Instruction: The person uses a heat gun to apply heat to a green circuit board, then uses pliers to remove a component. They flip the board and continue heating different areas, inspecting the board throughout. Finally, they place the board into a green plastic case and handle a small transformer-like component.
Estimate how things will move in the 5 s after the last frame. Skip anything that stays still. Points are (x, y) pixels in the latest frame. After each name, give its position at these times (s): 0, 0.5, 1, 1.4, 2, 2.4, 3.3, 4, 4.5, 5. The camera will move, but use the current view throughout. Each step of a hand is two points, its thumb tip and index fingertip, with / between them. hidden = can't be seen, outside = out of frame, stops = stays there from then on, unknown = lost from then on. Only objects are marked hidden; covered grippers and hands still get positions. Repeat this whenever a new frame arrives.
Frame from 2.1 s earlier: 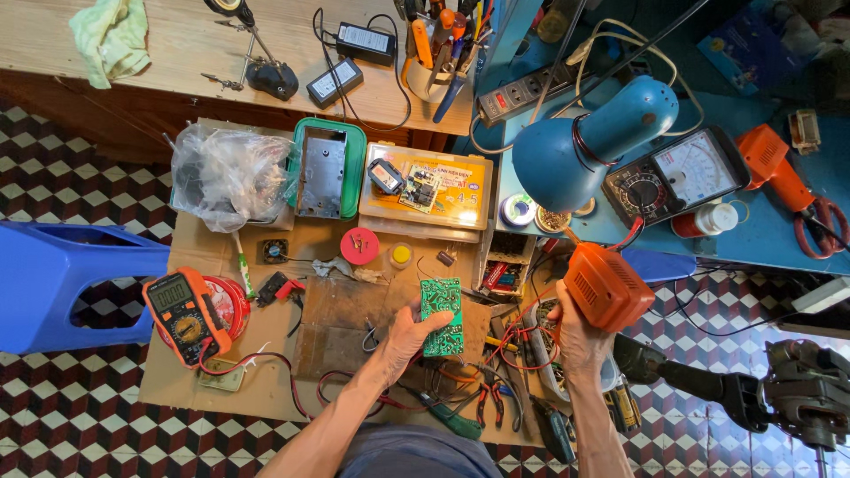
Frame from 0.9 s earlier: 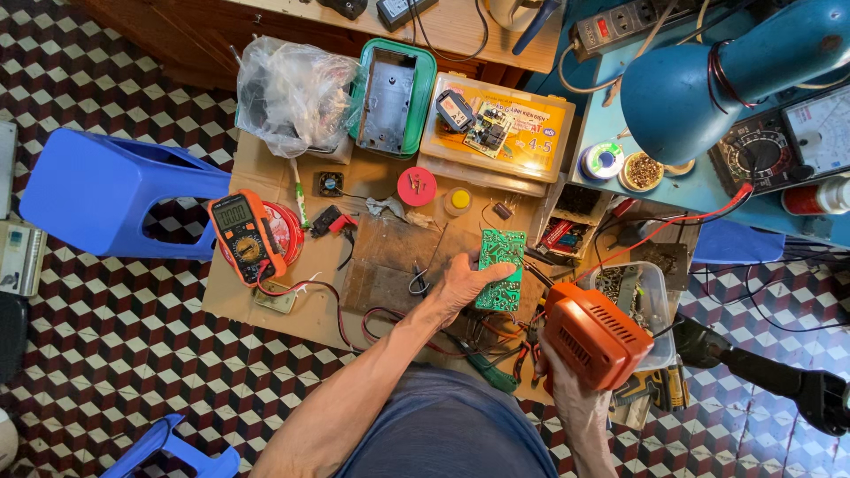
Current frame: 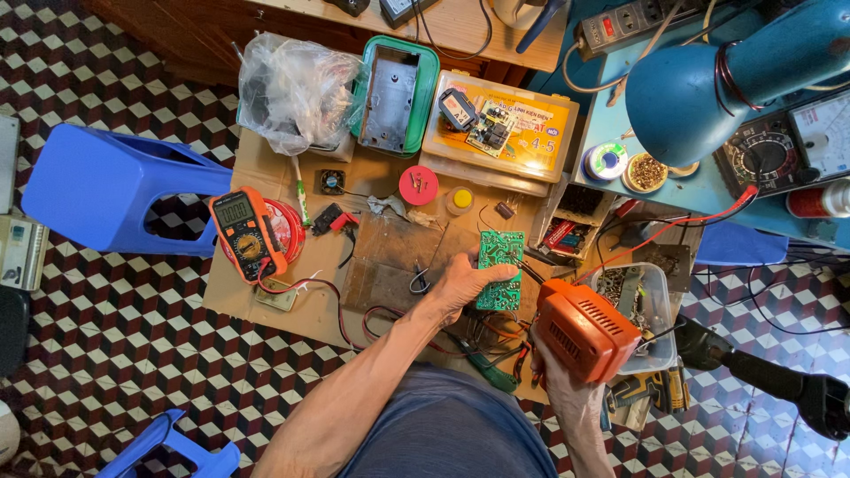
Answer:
green circuit board: (499, 271) (500, 271) (499, 270) (499, 269) (506, 268) (533, 287) (563, 311) (523, 268) stops
orange soldering gun: (586, 332) (586, 332) (587, 333) (587, 332) (615, 360) (686, 402) (678, 384) (629, 351) (627, 347) (625, 343)
left hand: (511, 270)/(511, 256) (511, 269)/(514, 258) (511, 269)/(513, 254) (511, 269)/(514, 256) (516, 274)/(510, 247) (537, 298)/(541, 255) (559, 316)/(580, 283) (539, 266)/(533, 247) stops
right hand: (540, 343)/(557, 327) (538, 339)/(547, 330) (537, 337)/(551, 323) (537, 339)/(547, 330) (559, 354)/(566, 339) (624, 371)/(626, 353) (618, 362)/(620, 346) (570, 346)/(576, 333) (565, 345)/(594, 315) (565, 343)/(585, 318)

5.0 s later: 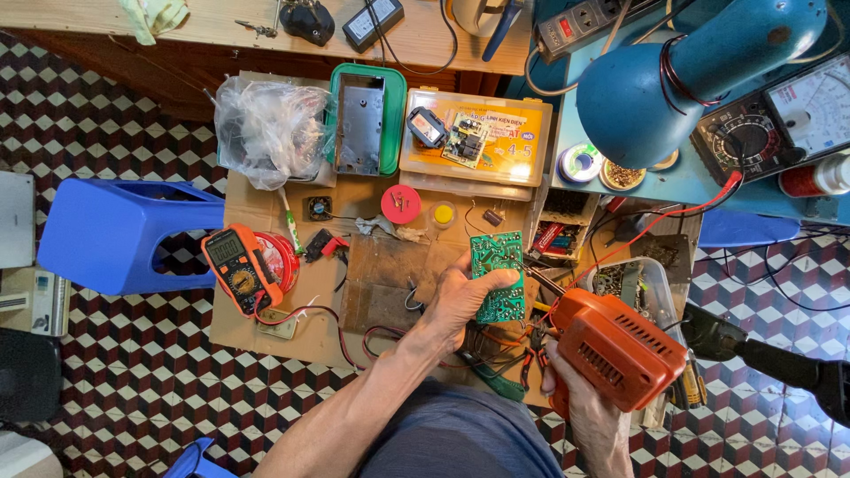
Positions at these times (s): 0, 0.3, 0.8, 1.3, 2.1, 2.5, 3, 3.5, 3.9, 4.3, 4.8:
orange soldering gun: (616, 349) (615, 349) (612, 347) (613, 348) (611, 349) (611, 349) (611, 349) (632, 362) (691, 386) (673, 353) (648, 298)
right hand: (554, 352)/(574, 324) (555, 351)/(574, 320) (552, 350)/(559, 332) (552, 350)/(556, 342) (551, 350)/(560, 330) (549, 351)/(558, 335) (551, 353)/(552, 349) (567, 355)/(568, 344) (642, 355)/(688, 338) (655, 385)/(709, 374) (645, 330)/(689, 314)

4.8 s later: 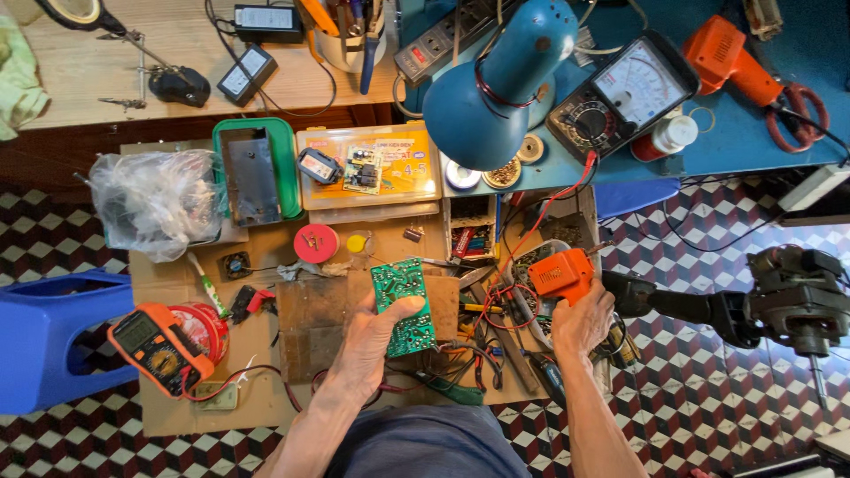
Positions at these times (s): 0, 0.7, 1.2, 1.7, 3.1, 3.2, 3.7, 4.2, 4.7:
green circuit board: (404, 307) (407, 301) (412, 315) (409, 316) (365, 334) (366, 334) (367, 338) (371, 327) (385, 287)
orange soldering gun: (563, 275) (548, 284) stops
left hand: (417, 301)/(416, 286) (419, 298)/(419, 284) (419, 310)/(421, 296) (419, 312)/(417, 302) (341, 335)/(374, 299) (342, 333)/(374, 296) (344, 334)/(371, 304) (355, 324)/(381, 295) (375, 291)/(386, 271)
right hand: (568, 304)/(598, 280) (500, 310)/(508, 295) (450, 327)/(446, 312) (439, 336)/(434, 323) (371, 374)/(386, 340) (371, 372)/(387, 338) (372, 370)/(388, 338) (386, 371)/(405, 326) (437, 327)/(433, 313)

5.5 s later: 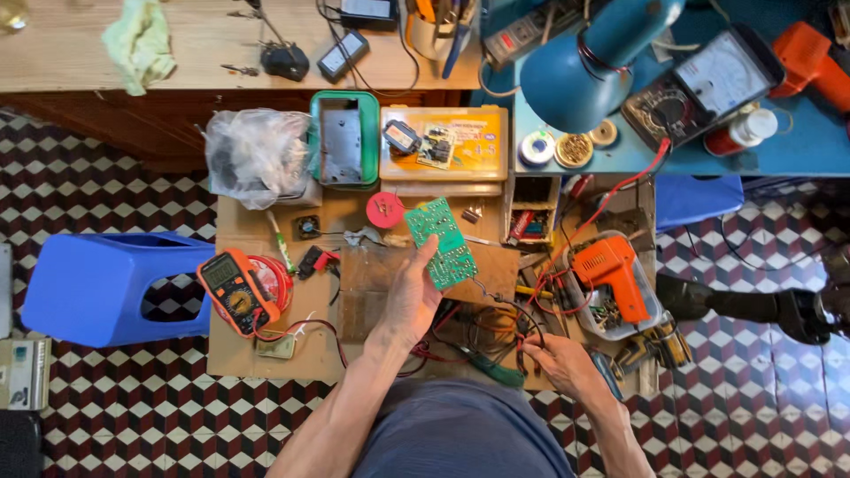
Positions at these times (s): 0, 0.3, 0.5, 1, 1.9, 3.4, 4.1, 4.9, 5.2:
green circuit board: (441, 244) (448, 234) (453, 213) (154, 155) (347, 324) (270, 144) (294, 121) (328, 122) (324, 117)
black power cable: (526, 315) (568, 285) (608, 273) (428, 249) (372, 288) (196, 144) (196, 141) (239, 157) (239, 157)
dark rectangular plastic case: (340, 141) (340, 141) (340, 141) (340, 141) (340, 141) (340, 141) (340, 141) (332, 130) (325, 128)
left hand: (431, 241)/(442, 233) (437, 231)/(453, 222) (439, 213)/(463, 199) (136, 166)/(169, 131) (344, 336)/(341, 303) (274, 159)/(244, 119) (299, 142)/(263, 99) (355, 176)/(322, 128) (343, 167)/(319, 124)
right hand: (530, 344)/(529, 343) (598, 318)/(580, 317) (648, 309)/(631, 305) (581, 326)/(589, 328) (392, 262)/(379, 275) unknown

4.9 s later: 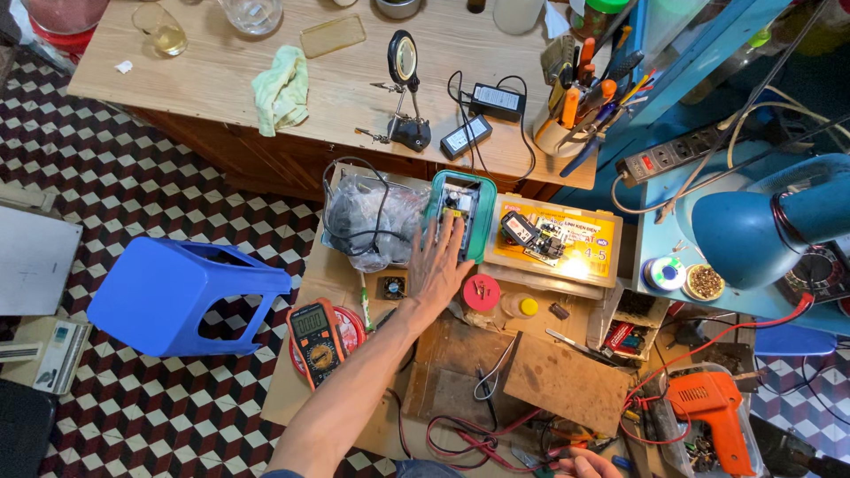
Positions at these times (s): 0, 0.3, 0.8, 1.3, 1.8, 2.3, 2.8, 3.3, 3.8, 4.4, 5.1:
green-handled knife: (534, 465) (534, 465) (534, 465) (534, 465) (534, 465) (538, 467) outside (659, 429) stops
thin brown wooden board: (567, 384) (567, 384) (567, 384) (567, 384) (567, 384) (567, 384) (567, 384) (567, 384) (567, 384) (535, 359) outside
orange digital multimeter: (317, 344) (317, 344) (317, 344) (317, 344) (317, 344) (317, 344) (317, 344) (317, 344) (317, 344) (317, 322) (323, 325)
red and black test leads: (462, 439) (462, 439) (462, 439) (462, 439) (462, 439) (462, 439) (467, 429) (484, 443) (477, 450) stops
left hand: (472, 267)/(456, 219) (460, 255)/(452, 213) (526, 348)/(542, 362) (535, 423)/(566, 416) (431, 439)/(436, 443) (465, 452)/(448, 435) (463, 424)/(447, 422) (483, 384)/(473, 369) (450, 399)/(432, 372) (346, 345)/(292, 327) (361, 352)/(297, 323)
right hand: (575, 436)/(566, 430) (588, 463)/(580, 453) (598, 461)/(602, 443) (617, 440)/(624, 415) outside outside outside outside/(670, 464) (582, 461)/(611, 420) (543, 411)/(570, 359) outside/(587, 472)

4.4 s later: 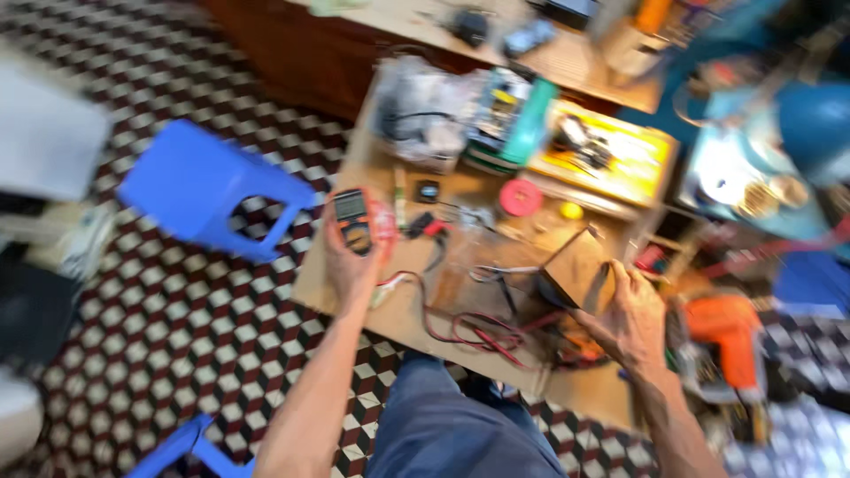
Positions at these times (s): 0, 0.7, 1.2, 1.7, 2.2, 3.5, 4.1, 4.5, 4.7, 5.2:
thin brown wooden board: (580, 270) (607, 414) (607, 405) (613, 411) (621, 418) stops
orange digital multimeter: (353, 222) (369, 226) (367, 228) hidden hidden hidden (743, 287) hidden hidden hidden
left hand: (384, 242)/(332, 219) (398, 252)/(336, 216) (396, 255)/(333, 220) (593, 299)/(582, 276) (796, 465)/(801, 471) unknown
right hand: (582, 320)/(619, 271) (614, 441)/(611, 384) (615, 422)/(606, 375) (682, 381)/(704, 363) outside outside outside outside outside outside

